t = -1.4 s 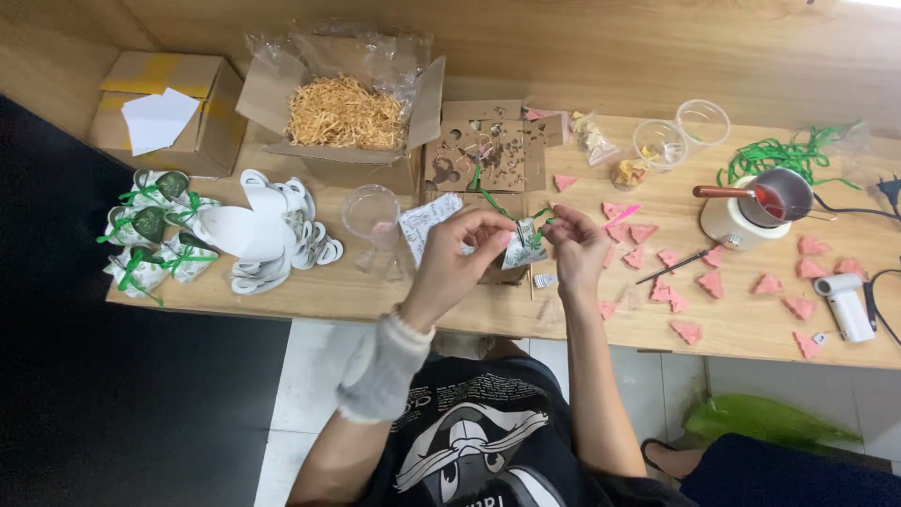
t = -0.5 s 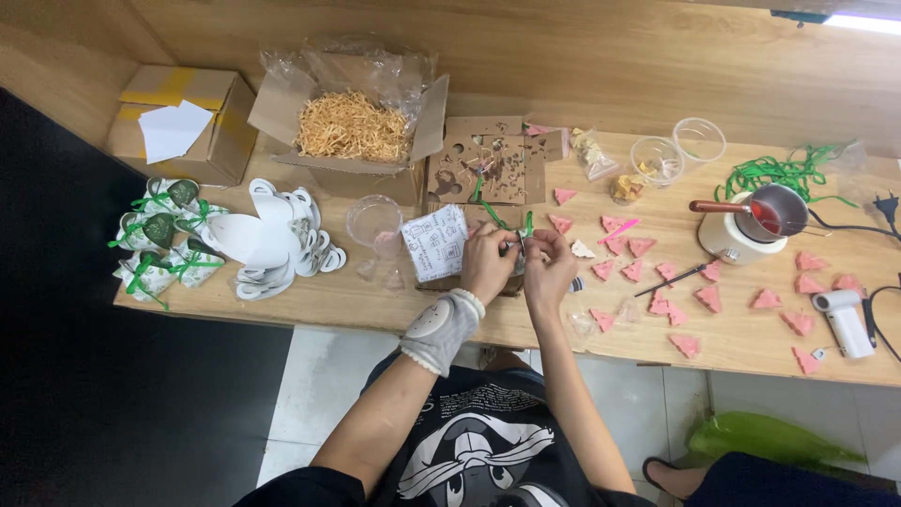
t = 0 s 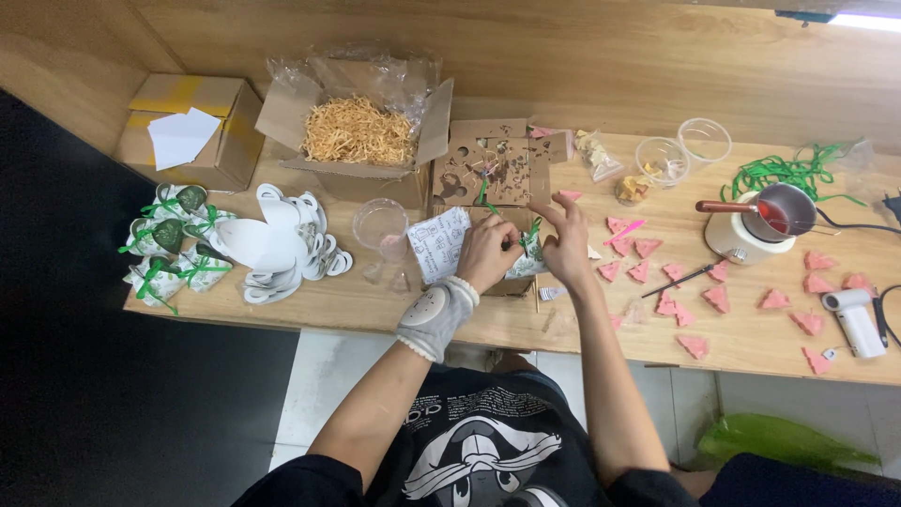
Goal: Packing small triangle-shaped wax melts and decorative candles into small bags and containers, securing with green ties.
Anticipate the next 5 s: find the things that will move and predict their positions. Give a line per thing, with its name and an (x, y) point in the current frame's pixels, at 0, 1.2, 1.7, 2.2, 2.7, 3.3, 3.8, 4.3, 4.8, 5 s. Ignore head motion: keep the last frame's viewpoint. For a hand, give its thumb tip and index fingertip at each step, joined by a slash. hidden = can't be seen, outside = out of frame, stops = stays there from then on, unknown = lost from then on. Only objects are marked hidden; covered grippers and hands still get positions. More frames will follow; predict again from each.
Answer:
small green-and-white gift box with green ribbon: (527, 259) (533, 232) (527, 248) (523, 246) (521, 245) (518, 241) (517, 237) (517, 239) stops
left hand: (518, 245)/(512, 241) (484, 214)/(484, 224) (444, 220)/(448, 227) (513, 302)/(506, 300) (504, 277)/(498, 280) (523, 304)/(513, 301) (513, 277)/(527, 274) (523, 258)/(531, 250) (503, 279)/(488, 234) (489, 284)/(460, 234)
right hand: (555, 238)/(540, 203) (573, 212)/(573, 212) (588, 235)/(595, 237) (528, 282)/(523, 288) (540, 268)/(539, 268) (554, 262)/(551, 269) (540, 286)/(538, 287) (534, 270)/(534, 266) (559, 262)/(562, 255) (570, 255)/(580, 244)

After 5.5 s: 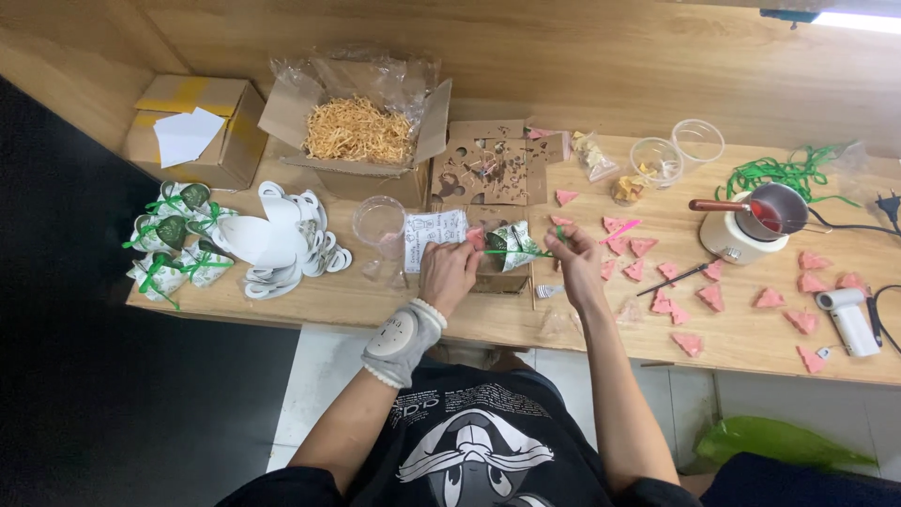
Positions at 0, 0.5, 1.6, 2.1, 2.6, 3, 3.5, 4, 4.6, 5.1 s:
left hand: (479, 253)/(472, 254) (477, 260)/(470, 260) (498, 247)/(501, 247) (507, 255)/(511, 247) (510, 245)/(508, 250) (509, 246)/(507, 249) (502, 241)/(503, 241) (503, 248)/(498, 245) (501, 258)/(493, 256) (487, 248)/(480, 249)
right hand: (560, 233)/(557, 231) (514, 253)/(530, 246) (513, 260)/(521, 256) (521, 254)/(516, 245) (516, 252)/(514, 241) (519, 247)/(512, 243) (513, 252)/(512, 251) (512, 250)/(510, 244) (520, 247)/(520, 248) (537, 234)/(537, 239)

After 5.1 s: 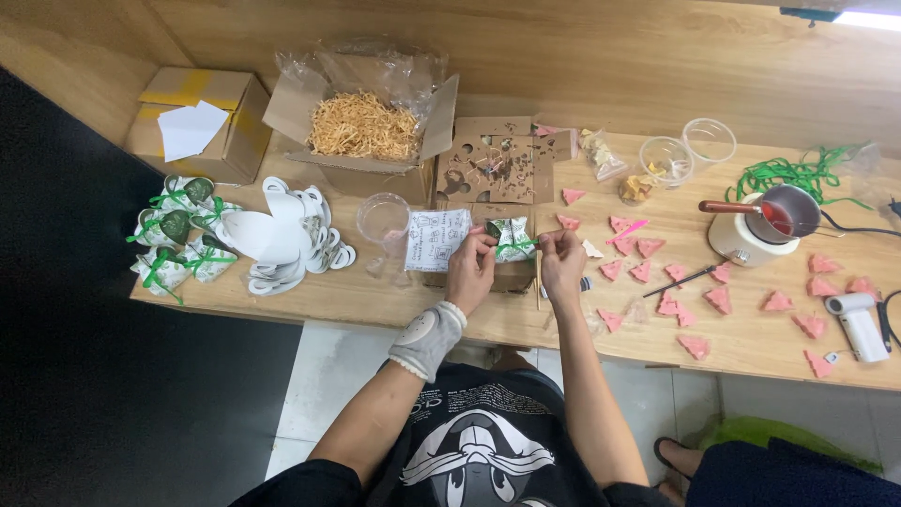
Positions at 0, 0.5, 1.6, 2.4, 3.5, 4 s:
right hand: (543, 234)/(543, 239) (535, 241)/(539, 225) (514, 245)/(508, 239) (516, 246)/(511, 237) (535, 264)/(541, 246) (533, 244)/(537, 245)

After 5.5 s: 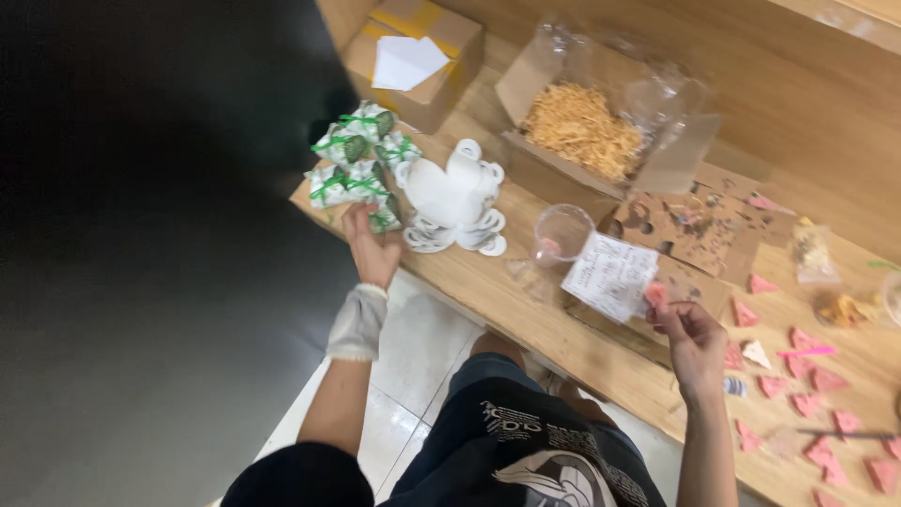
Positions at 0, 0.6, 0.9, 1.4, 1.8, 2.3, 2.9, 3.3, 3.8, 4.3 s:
small green-and-white gift box with green ribbon: (380, 211) (395, 229) stops
small clear plastic triangle mold: (518, 269) (518, 269) (518, 269) (518, 269) (518, 269) (534, 294) (559, 335) (611, 344) (676, 354) (741, 365)
small clear plastic triangle mold: (541, 289) (541, 289) (541, 289) (541, 289) (541, 289) (560, 330) (595, 402) hidden hidden hidden
left hand: (392, 235)/(380, 209) (459, 252)/(460, 236) (405, 191)/(398, 185) (414, 209)/(415, 203) (413, 204)/(413, 198) (446, 228)/(444, 210) (585, 351)/(595, 315) (755, 396)/(769, 369) (746, 370)/(750, 355) (769, 427)/(765, 414)
right hand: (663, 310)/(657, 309) (716, 335)/(709, 334) (711, 333)/(702, 334) (687, 324)/(683, 325) (651, 330)/(643, 324) (521, 310)/(511, 272) (611, 416)/(606, 386) (794, 437)/(804, 416) (786, 429)/(801, 407) (788, 394)/(795, 385)

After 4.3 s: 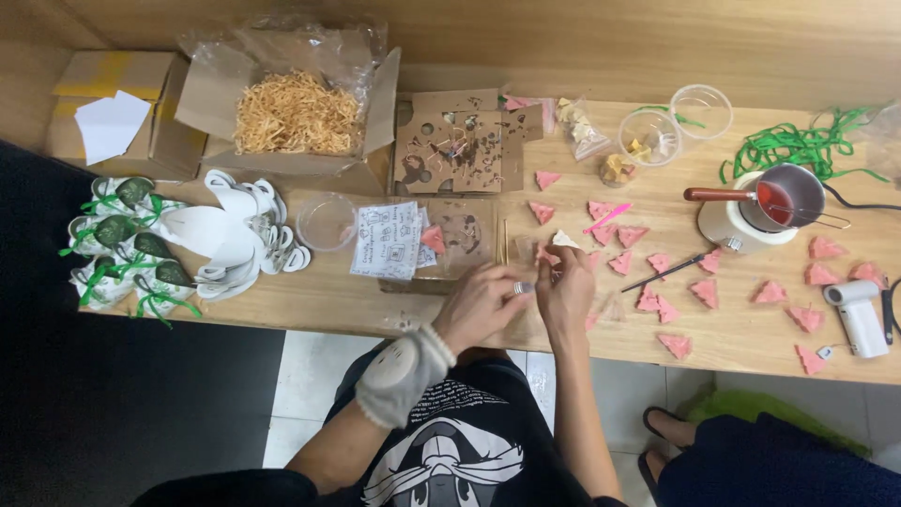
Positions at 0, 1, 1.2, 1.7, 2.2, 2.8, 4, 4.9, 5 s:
printed white plastic sachet bag: (386, 241) (386, 241) (386, 241) (386, 241) (386, 241) (403, 237) (428, 238) (425, 291) (424, 288)
pink triangle wax melt: (434, 239) hidden hidden hidden (648, 253) (517, 245) (455, 302) (474, 296) (476, 296)
left hand: (525, 299)/(524, 289) (445, 335)/(445, 328) (470, 336)/(469, 330) (478, 338)/(477, 332) (410, 293)/(409, 281) (410, 263)/(409, 253) (377, 240)/(391, 246) (410, 288)/(423, 268) (409, 281)/(424, 273)
right hand: (543, 259)/(547, 248) (646, 295)/(650, 297) (641, 285)/(646, 287) (627, 253)/(647, 262) (635, 257)/(652, 256) (511, 257)/(504, 238) (402, 300)/(411, 273) (429, 283)/(444, 267) (420, 291)/(435, 274)

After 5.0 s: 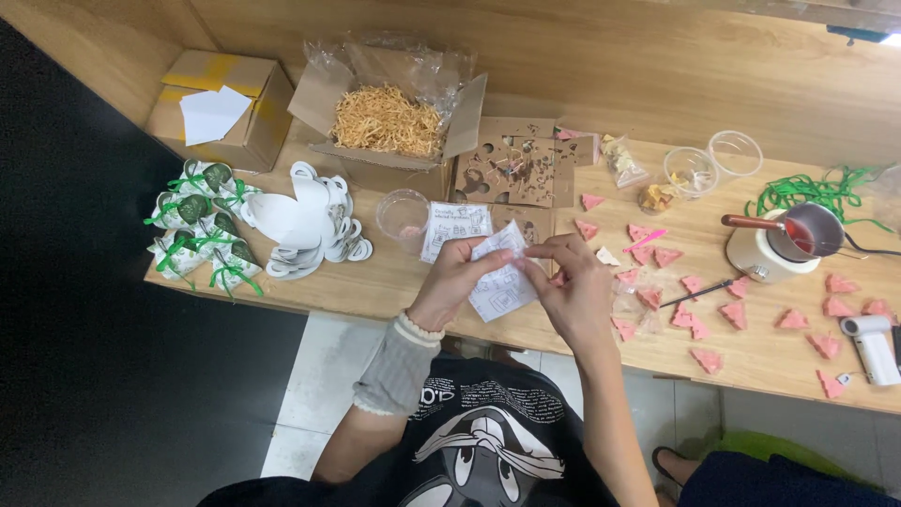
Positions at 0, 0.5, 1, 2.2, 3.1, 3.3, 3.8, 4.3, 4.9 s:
printed white plastic sachet bag: (500, 275) (516, 275) (521, 260) (497, 245) (496, 244) (499, 245) (509, 256) (505, 252) (487, 247)
pink triangle wax melt: (558, 279) hidden hidden hidden (542, 281) (539, 267) (564, 241) (536, 258) (523, 252)
left hand: (506, 256)/(516, 252) (515, 259)/(517, 263) (514, 254)/(500, 260) (471, 228)/(476, 238) (473, 230)/(458, 241) (472, 233)/(459, 240) (487, 239)/(470, 251) (477, 236)/(463, 242) (470, 245)/(467, 210)
right hand: (521, 262)/(534, 250) (546, 254)/(548, 252) (556, 254)/(562, 253) (591, 265)/(566, 242) (547, 263)/(532, 247) (548, 260)/(532, 234) (559, 246)/(573, 222) (545, 253)/(532, 241) (540, 250)/(533, 248)

